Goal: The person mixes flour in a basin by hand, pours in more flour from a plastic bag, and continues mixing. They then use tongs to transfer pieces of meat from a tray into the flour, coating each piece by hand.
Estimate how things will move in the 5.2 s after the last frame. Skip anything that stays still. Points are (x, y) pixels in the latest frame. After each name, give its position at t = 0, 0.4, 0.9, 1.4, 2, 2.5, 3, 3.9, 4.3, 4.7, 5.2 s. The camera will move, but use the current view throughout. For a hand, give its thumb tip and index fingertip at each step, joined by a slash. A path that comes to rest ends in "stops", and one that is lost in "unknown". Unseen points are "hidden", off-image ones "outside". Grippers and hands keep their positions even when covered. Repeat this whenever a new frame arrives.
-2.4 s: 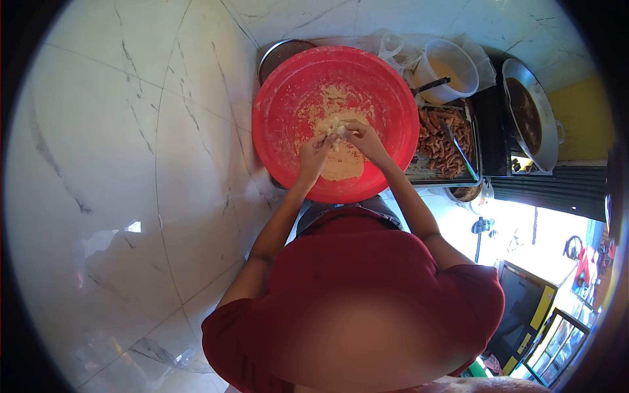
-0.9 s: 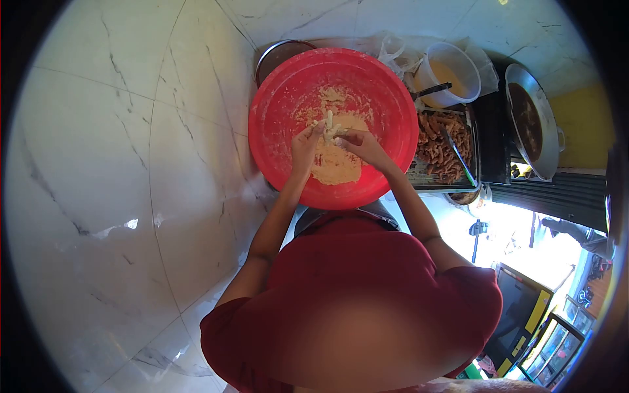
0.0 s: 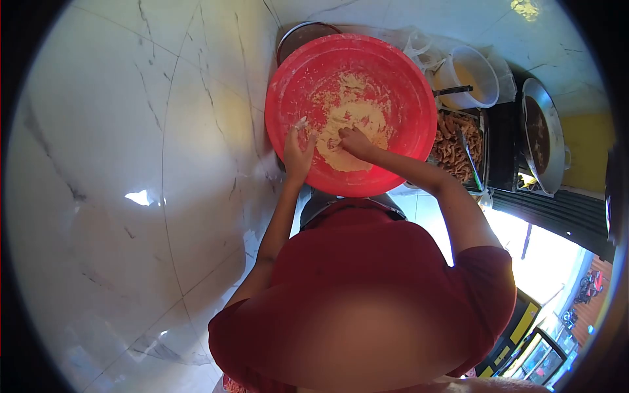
flour-coated meat piece: hidden (349, 123) (347, 118) (356, 115) (369, 125) (370, 129) (366, 124) (351, 117) (351, 128) (359, 96) (367, 86)
left hand: (314, 133)/(304, 122) (314, 135)/(308, 124) (336, 142)/(332, 139) (353, 121)/(355, 123) (364, 128)/(368, 132) (361, 126)/(366, 134) (359, 120)/(367, 123) (343, 110)/(348, 109) (342, 118)/(347, 115) (317, 130)/(314, 123) (311, 135)/(310, 130)
right hand: (346, 148)/(344, 146) (354, 146)/(351, 138) (359, 129)/(358, 130) (370, 131)/(367, 130) (373, 121)/(366, 118) (371, 119)/(367, 118) (373, 118)/(366, 115) (359, 134)/(358, 136) (353, 141)/(353, 142) (367, 104)/(368, 104) (337, 124)/(342, 117)

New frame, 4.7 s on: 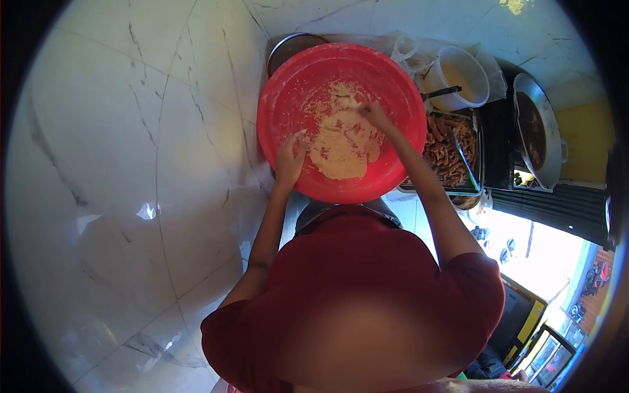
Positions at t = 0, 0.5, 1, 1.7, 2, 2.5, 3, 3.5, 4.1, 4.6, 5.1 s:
flour-coated meat piece: (348, 104) (356, 94) stops
flour-coated meat piece: hidden (331, 127) (328, 132) (345, 142) (342, 136) (341, 137) (333, 126) (333, 136) (318, 105) (312, 101) (312, 101)
left hand: (306, 140)/(303, 133) (301, 145)/(300, 140) (317, 135)/(329, 145) (337, 139)/(349, 147) (343, 144)/(350, 146) (337, 135)/(348, 137) (332, 130)/(334, 122) (329, 131)/(332, 125) (302, 149)/(301, 142) (309, 152)/(306, 143) (363, 149)/(364, 142)
right hand: (358, 111)/(358, 112) (329, 133)/(333, 126) (335, 134)/(331, 128) (346, 136)/(339, 131) (346, 133)/(340, 132) (346, 129)/(341, 131) (344, 131)/(338, 127) (336, 147)/(333, 144) (321, 110)/(321, 110) (369, 134)/(369, 121) (442, 87)/(464, 83)

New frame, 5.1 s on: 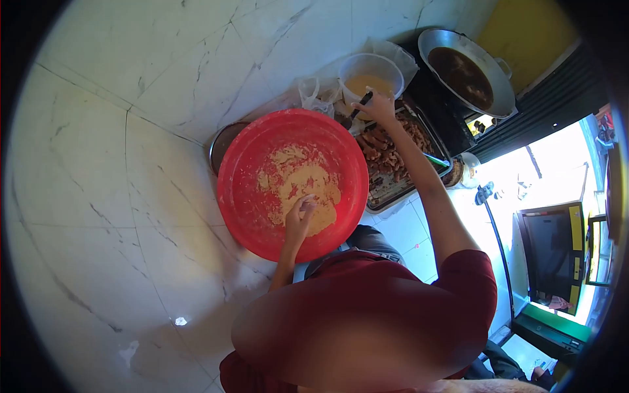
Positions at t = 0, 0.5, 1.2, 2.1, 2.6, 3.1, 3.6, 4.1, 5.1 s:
black kitchen tongs: (359, 107) (361, 106) (365, 72) (328, 127) (305, 155) (304, 159) (303, 154) (337, 133) (374, 73)
flour-coated meat piece: (298, 153) (298, 153) (298, 153) (298, 153) (298, 153) (293, 153) (285, 144) (303, 125) (356, 70)
left hand: (312, 204)/(311, 196) (319, 194)/(320, 185) (327, 157)/(333, 152) (335, 129)/(339, 128) (256, 224)/(249, 220) (259, 226)/(253, 220) (259, 226)/(251, 218) (304, 173)/(299, 166) (362, 127)/(358, 119)
right hand: (354, 104)/(372, 86) (361, 100)/(369, 85) (368, 90)/(374, 68) (343, 144)/(339, 143) (315, 165)/(321, 154) (313, 169)/(317, 158) (311, 165)/(313, 154) (351, 146)/(348, 132) (382, 81)/(388, 77)

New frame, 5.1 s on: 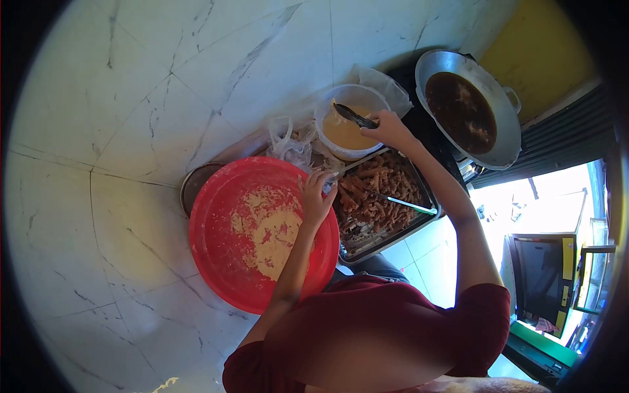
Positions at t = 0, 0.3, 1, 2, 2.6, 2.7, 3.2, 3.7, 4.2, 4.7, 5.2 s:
black kitchen tongs: (356, 118) (363, 115) (356, 121) (362, 141) (360, 146) (356, 153) (279, 266) (264, 213) (266, 209) (265, 220) (350, 126)
flour-coated meat piece: (255, 201) (255, 201) (255, 201) (255, 201) (255, 201) (255, 201) (255, 201) (255, 201) (253, 204) (240, 201) (328, 108)
flour-coated meat piece: (336, 109) (337, 98) (337, 108) (339, 110) (341, 124) (334, 128) (268, 266) (259, 272) stops
right hand: (364, 131)/(373, 122) (372, 134)/(379, 123) (361, 134)/(371, 124) (368, 161)/(372, 149) (366, 165)/(366, 160) (365, 167)/(363, 165) (294, 274)/(288, 260) (276, 226)/(276, 210) (277, 218)/(275, 206) (279, 239)/(273, 223) (359, 143)/(367, 129)

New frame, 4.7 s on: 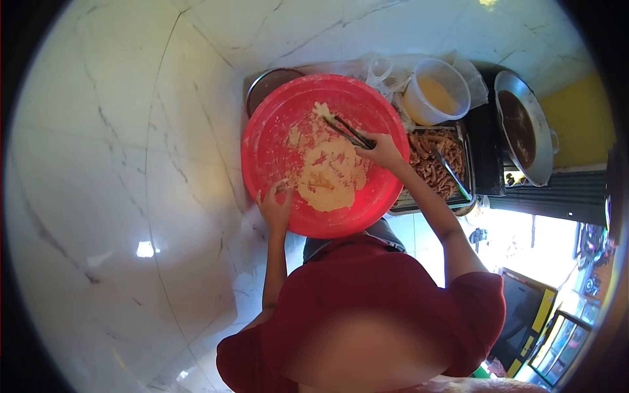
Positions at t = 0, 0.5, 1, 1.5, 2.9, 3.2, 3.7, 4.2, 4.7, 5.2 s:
black kitchen tongs: (350, 133) (449, 90) (445, 89) (447, 89) (451, 106) (447, 103) (347, 187) (347, 181) (360, 130) (427, 103)
flour-coated meat piece: (321, 110) (428, 70) (425, 77) (424, 77) (428, 80) (429, 77) (325, 185) stops
left hand: (290, 189)/(283, 183) (374, 138)/(372, 130) (416, 124)/(417, 115) (415, 124)/(418, 116) (415, 125)/(415, 118) (401, 124)/(401, 116) (267, 181)/(263, 172) (285, 189)/(278, 182) (285, 190)/(279, 183) (289, 189)/(284, 183)
right hand: (358, 155)/(356, 139) (453, 104)/(458, 99) (449, 101)/(454, 100) (449, 103)/(454, 100) (453, 122)/(455, 116) (450, 120)/(450, 118) (362, 199)/(357, 185) (362, 192)/(358, 180) (372, 147)/(372, 129) (429, 117)/(441, 102)

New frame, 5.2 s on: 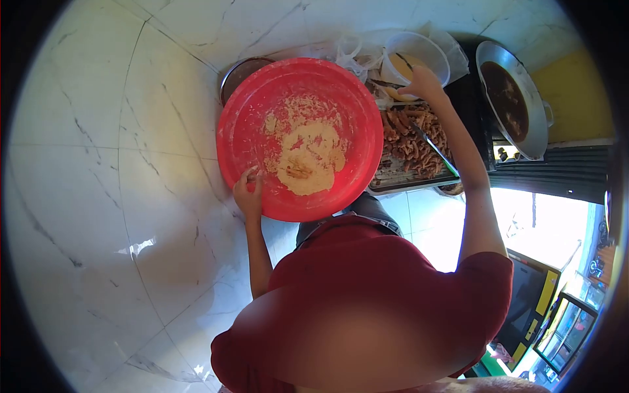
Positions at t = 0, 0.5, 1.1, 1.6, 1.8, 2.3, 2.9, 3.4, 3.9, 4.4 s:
black kitchen tongs: (398, 76) (364, 62) (273, 136) (303, 119) (319, 113) (421, 60) (424, 64) (418, 72) (402, 73) (340, 154)
flour-coated meat piece: (270, 123) (270, 123) (270, 123) (290, 103) (301, 92) (407, 48) (407, 50) (400, 53) (374, 51) (306, 162)
left hand: (260, 175)/(255, 169) (265, 177)/(259, 171) (267, 179)/(262, 176) (268, 178)/(264, 176) (270, 179)/(266, 176) (297, 161)/(294, 159) (344, 134)/(340, 131) (366, 135)/(364, 132) (314, 155)/(312, 151) (282, 182)/(278, 178)
right hand: (402, 90)/(414, 74) (371, 85)/(383, 63) (279, 150)/(287, 139) (307, 136)/(313, 123) (323, 134)/(329, 115) (422, 73)/(431, 70) (427, 80)/(434, 73) (425, 89)/(431, 80) (410, 92)/(412, 80) (357, 162)/(344, 147)

